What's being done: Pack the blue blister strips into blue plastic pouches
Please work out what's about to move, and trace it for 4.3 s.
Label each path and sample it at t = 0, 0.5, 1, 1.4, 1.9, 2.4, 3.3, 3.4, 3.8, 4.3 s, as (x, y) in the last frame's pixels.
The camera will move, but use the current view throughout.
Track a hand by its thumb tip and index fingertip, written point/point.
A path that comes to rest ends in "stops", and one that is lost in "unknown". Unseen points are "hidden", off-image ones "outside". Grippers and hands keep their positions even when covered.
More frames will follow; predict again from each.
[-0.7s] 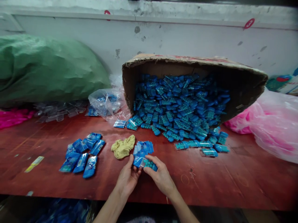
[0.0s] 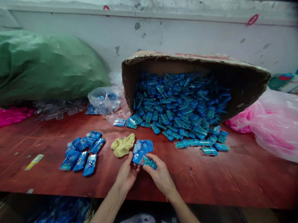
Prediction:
blue plastic pouch: (137, 159) (139, 158) (139, 156) (139, 158) (143, 158) (146, 161) (146, 161) (146, 161) (146, 161) (92, 138)
left hand: (133, 152)/(134, 158) (135, 151)/(136, 154) (135, 151)/(137, 154) (136, 151)/(139, 153) (141, 153)/(143, 154) (143, 155)/(144, 157) (149, 162)/(152, 163) (150, 163)/(153, 163) (150, 165)/(153, 165) (111, 151)/(115, 149)
right hand: (146, 166)/(145, 155) (145, 163)/(145, 157) (146, 163)/(147, 154) (145, 166)/(145, 157) (146, 166)/(145, 156) (148, 168)/(147, 159) (148, 172)/(147, 161) (148, 171)/(147, 161) (147, 171)/(145, 163) (145, 148)/(145, 140)

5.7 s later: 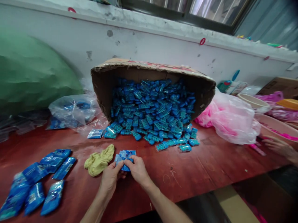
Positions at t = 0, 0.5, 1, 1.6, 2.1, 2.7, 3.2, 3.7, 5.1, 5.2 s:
blue plastic pouch: (126, 165) (128, 168) (125, 170) (126, 168) (125, 170) (125, 170) (129, 170) (129, 176) (128, 171) (124, 172)
blue blister strip: (162, 146) (160, 147) (146, 160) (140, 169) (137, 175) (136, 176) (137, 173) (130, 183) hidden hidden
left hand: (126, 162)/(124, 166) (125, 165)/(124, 170) (122, 167)/(122, 173) (122, 167)/(123, 173) (121, 165)/(122, 171) (120, 165)/(122, 168) (126, 166)/(126, 166) (126, 170)/(130, 167) (135, 174)/(138, 171) (129, 173)/(134, 170)
right hand: (126, 160)/(126, 166) (157, 149)/(157, 145) (146, 159)/(145, 157) (139, 165)/(136, 162) (136, 170)/(133, 167) (135, 171)/(132, 168) (132, 172)/(133, 168) (133, 185)/(132, 162) (136, 172)/(132, 163) (136, 173)/(132, 164)

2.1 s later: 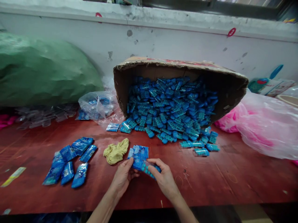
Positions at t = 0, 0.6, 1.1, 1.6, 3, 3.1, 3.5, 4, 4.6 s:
blue plastic pouch: (138, 164) (137, 164) (142, 164) (141, 170) (140, 165) (137, 165) (81, 152) (92, 151) (96, 158)
blue blister strip: (150, 170) (149, 170) (150, 168) (144, 176) hidden hidden hidden hidden hidden
crumpled yellow cloth: (116, 152) (116, 152) (116, 152) (116, 152) (116, 152) (116, 152) (116, 152) (116, 152) (122, 143)
left hand: (135, 158)/(136, 164) (135, 158)/(135, 161) (140, 159)/(139, 160) (139, 164)/(143, 162) (148, 168)/(151, 166) (143, 167)/(147, 165) (87, 153)/(84, 158) (102, 156)/(98, 150) (122, 146)/(122, 145)
right hand: (149, 165)/(146, 162) (148, 166)/(145, 163) (145, 167)/(145, 163) (146, 178)/(146, 156) (149, 167)/(145, 158) (149, 168)/(145, 159) (133, 141)/(130, 139) (130, 134)/(126, 133) (135, 146)/(129, 137)

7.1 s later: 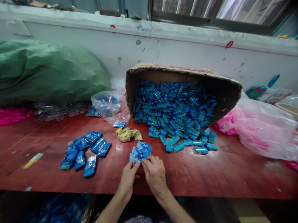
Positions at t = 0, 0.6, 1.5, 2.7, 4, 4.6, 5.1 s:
blue blister strip: (169, 145) (169, 145) (169, 145) (153, 161) (148, 159) (148, 162) hidden
left hand: (141, 161)/(141, 161) (141, 158)/(141, 159) (141, 158)/(140, 162) (137, 156)/(138, 161) (142, 149)/(142, 152) (145, 155)/(148, 153) (145, 153)/(147, 152)
right hand: (146, 162)/(143, 158) (142, 157)/(143, 161) (152, 153)/(152, 154) (152, 163)/(151, 157) (148, 158)/(145, 149) (149, 165)/(145, 149) (150, 156)/(147, 148)

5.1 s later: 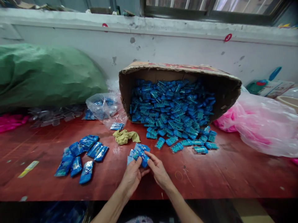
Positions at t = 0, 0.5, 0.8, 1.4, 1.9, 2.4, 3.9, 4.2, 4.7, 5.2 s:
blue plastic pouch: (142, 159) (140, 162) (141, 162) (106, 149) (110, 144) (103, 146) (96, 153) stops
blue blister strip: (160, 143) (160, 143) (160, 143) (160, 143) (160, 143) (160, 143) (160, 143) (160, 143) (156, 151) (148, 161)
left hand: (142, 157)/(144, 155) (143, 160)/(147, 157) (143, 163)/(146, 160) (101, 152)/(112, 148) (130, 137)/(128, 131) (120, 145)/(116, 137) (141, 154)/(139, 157) (139, 155)/(139, 159) (136, 157)/(136, 162) (136, 156)/(136, 162)
right hand: (147, 160)/(145, 151) (144, 167)/(145, 151) (144, 170)/(143, 153) (147, 160)/(145, 153) (134, 137)/(135, 136) (142, 159)/(140, 156) (142, 155)/(144, 162) (150, 151)/(148, 152) (154, 152)/(156, 150) (148, 159)/(145, 155)

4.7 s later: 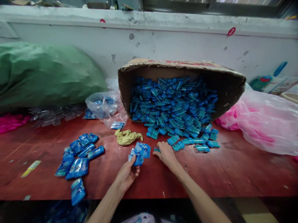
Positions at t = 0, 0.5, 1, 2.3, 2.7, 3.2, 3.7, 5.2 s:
blue plastic pouch: (138, 159) (138, 159) (139, 160) (141, 162) (144, 162) (145, 162) (96, 153) (92, 158)
blue blister strip: (157, 150) (148, 161) (149, 161) (145, 167) (147, 167) hidden hidden hidden
left hand: (137, 156)/(137, 161) (136, 155)/(136, 161) (136, 155)/(137, 161) (140, 155)/(141, 157) (142, 159)/(145, 157) (148, 163)/(149, 159) (93, 155)/(105, 148) (139, 153)/(137, 158)
right hand: (154, 151)/(157, 149) (149, 158)/(146, 154) (147, 161)/(144, 157) (145, 167)/(143, 156) (147, 172)/(144, 150) (148, 168)/(145, 151) (145, 160)/(143, 153) (147, 147)/(146, 153)

